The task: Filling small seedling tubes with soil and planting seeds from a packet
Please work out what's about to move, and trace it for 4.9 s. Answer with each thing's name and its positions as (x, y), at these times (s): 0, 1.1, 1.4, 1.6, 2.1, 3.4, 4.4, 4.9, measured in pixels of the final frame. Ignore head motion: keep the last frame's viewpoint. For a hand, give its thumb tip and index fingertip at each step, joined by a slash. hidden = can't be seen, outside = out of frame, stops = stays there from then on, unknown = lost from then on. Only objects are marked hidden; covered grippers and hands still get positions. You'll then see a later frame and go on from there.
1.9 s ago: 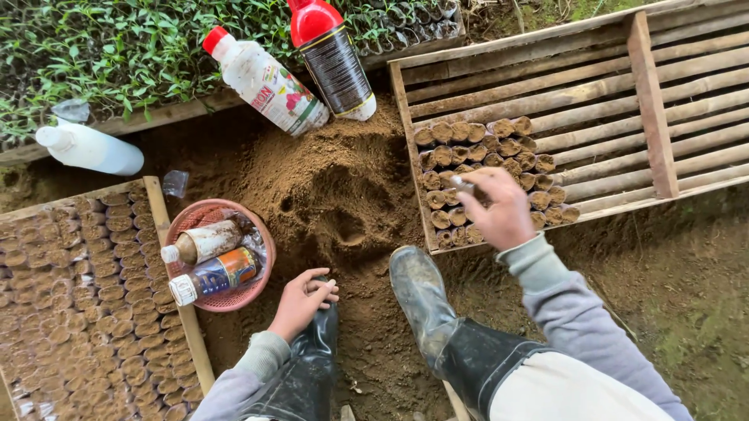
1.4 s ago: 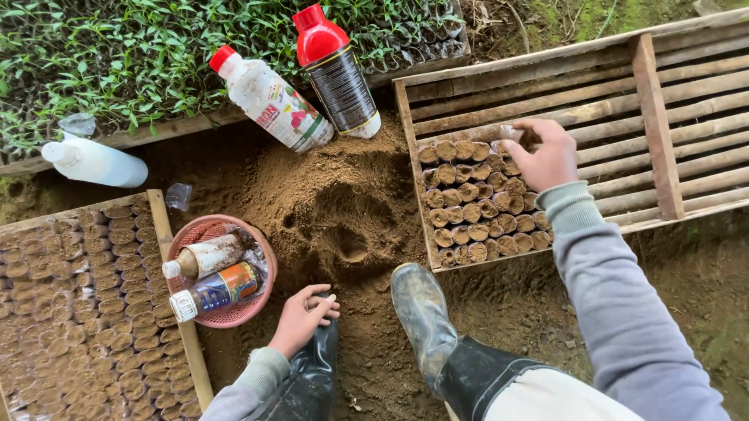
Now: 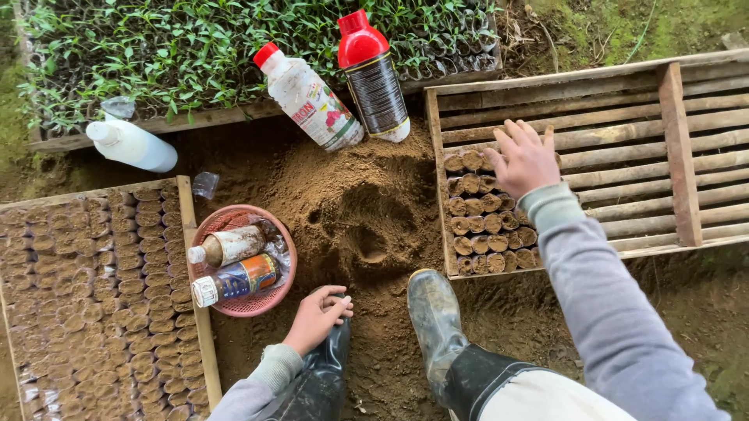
left hand: (348, 299)/(349, 291) (353, 307)/(352, 287) (352, 308)/(351, 288) (351, 309)/(350, 289) (354, 313)/(352, 291) (323, 292)/(280, 255) (319, 302)/(287, 263) (311, 303)/(278, 253)
right hand: (485, 151)/(494, 131) (384, 247)/(380, 235) (397, 272)/(404, 258) (383, 249)/(394, 242) (391, 276)/(394, 260) (399, 276)/(399, 257) (396, 279)/(398, 259) (392, 278)/(393, 252)

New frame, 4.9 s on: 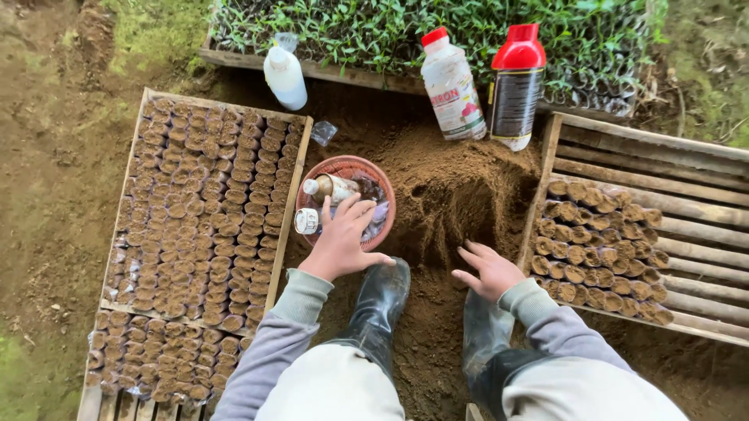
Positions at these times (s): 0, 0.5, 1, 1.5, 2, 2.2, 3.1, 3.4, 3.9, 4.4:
small clear plastic seedling tube: (379, 213) (415, 213) (557, 285) (668, 271) (603, 276) (521, 338) (527, 245) (531, 223) (534, 200) (540, 246)
left hand: (393, 265)/(374, 212) (418, 278)/(405, 212) (551, 406)/(566, 300) (699, 315)/(732, 202) (634, 336)/(678, 241) (520, 346)/(513, 258) (551, 277)/(517, 206) (537, 230)/(516, 179) (536, 208)/(513, 152) (526, 257)/(562, 230)
right hand: (456, 272)/(460, 251) (489, 251)/(488, 222) (550, 277)/(544, 227) (638, 299)/(651, 218) (580, 307)/(575, 218) (586, 182)/(536, 189) (582, 218)/(521, 208) (547, 246)/(535, 226) (534, 221)/(524, 218) (540, 251)/(540, 258)

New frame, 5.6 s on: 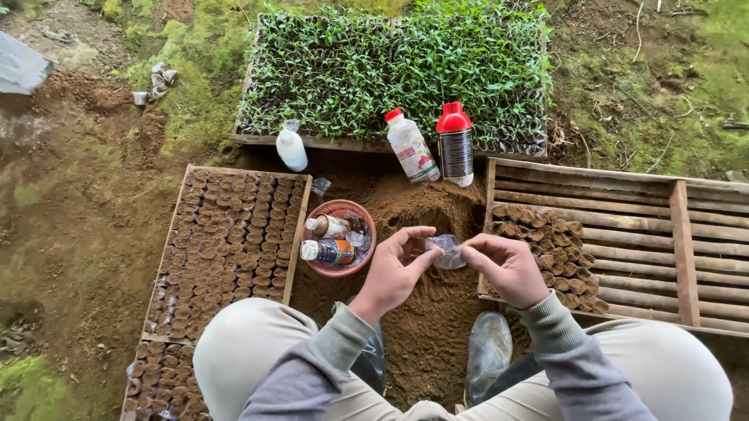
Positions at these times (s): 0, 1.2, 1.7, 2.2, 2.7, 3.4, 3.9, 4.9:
small clear plastic seedling tube: (445, 250) (439, 243) (444, 258) (454, 257) (452, 251) (425, 225) (413, 228) (427, 237)
left hand: (440, 251)/(436, 228) (430, 248)/(433, 249) (431, 259)/(444, 261) (430, 256)/(447, 260) (446, 268)/(451, 259) (420, 280)/(427, 236) (408, 270)/(417, 235) (417, 273)/(425, 248)
right hand: (465, 250)/(456, 255) (452, 245)/(450, 243) (454, 247)/(445, 235) (461, 245)/(462, 235) (462, 241)/(463, 232) (450, 243)/(451, 234) (415, 235)/(409, 228) (461, 188)/(446, 208)

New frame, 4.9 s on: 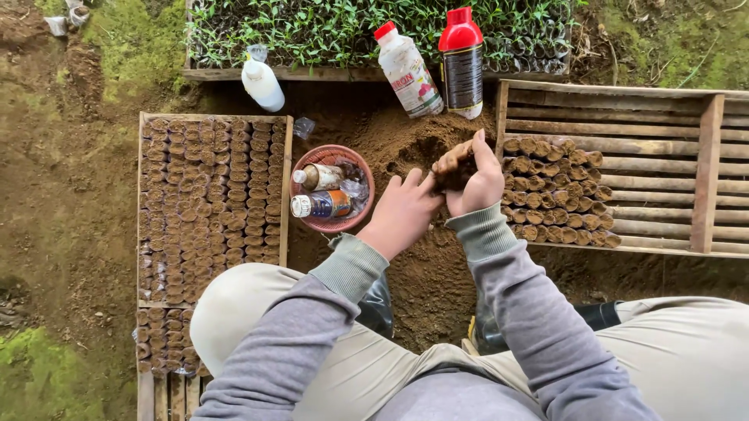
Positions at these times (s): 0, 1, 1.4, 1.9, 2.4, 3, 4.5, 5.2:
small clear plastic seedling tube: (437, 187) (444, 187) (454, 198) (455, 202) (457, 201) (447, 196) (438, 192) (444, 187)
left hand: (427, 227)/(435, 201) (437, 222)/(442, 205) (450, 227)/(447, 224) (446, 222)/(444, 226) (445, 219)/(450, 221) (437, 242)/(449, 211) (426, 233)/(433, 205) (433, 235)/(446, 204)
right hand: (482, 132)/(462, 157) (474, 198)/(460, 175) (461, 194)/(448, 182) (455, 198)/(454, 187) (456, 196)/(455, 187) (450, 191)/(447, 181) (498, 151)/(460, 177) (488, 177)/(468, 170)

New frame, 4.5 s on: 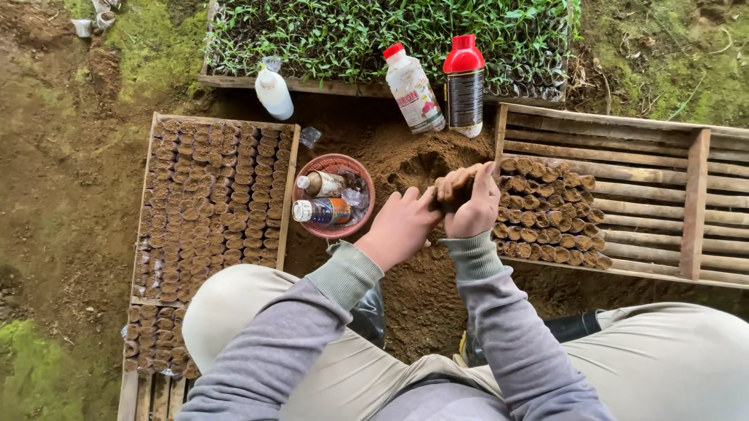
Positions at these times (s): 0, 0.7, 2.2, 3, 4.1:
small clear plastic seedling tube: (438, 202) (444, 198) (460, 213) (450, 214) (438, 214)
left hand: (424, 242)/(432, 215) (430, 244)/(445, 214) (449, 236)/(462, 219) (486, 232)/(445, 170) (463, 205)/(455, 191)
right hand: (496, 164)/(459, 187) (486, 189)/(467, 181) (458, 202)/(456, 199) (449, 208)/(446, 199) (432, 236)/(431, 221)

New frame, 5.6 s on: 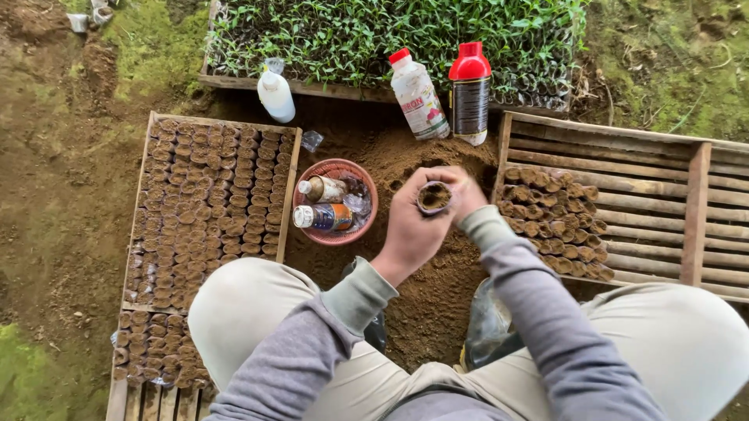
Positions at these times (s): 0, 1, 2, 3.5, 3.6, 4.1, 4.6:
small clear plastic seedling tube: (433, 198) (461, 211) (462, 230) (469, 205) (468, 205) (460, 193) (463, 189)
left hand: (464, 192)/(460, 180) (489, 212)/(483, 203) (479, 234)/(480, 229) (495, 226)/(488, 187) (500, 214)/(490, 185) (480, 205)/(487, 177) (488, 200)/(492, 174)
right hand: (422, 191)/(420, 198) (575, 119)/(532, 142) (553, 162)/(508, 214) (471, 226)/(476, 221) (474, 227)/(481, 194) (469, 250)/(461, 185) (476, 244)/(468, 179)

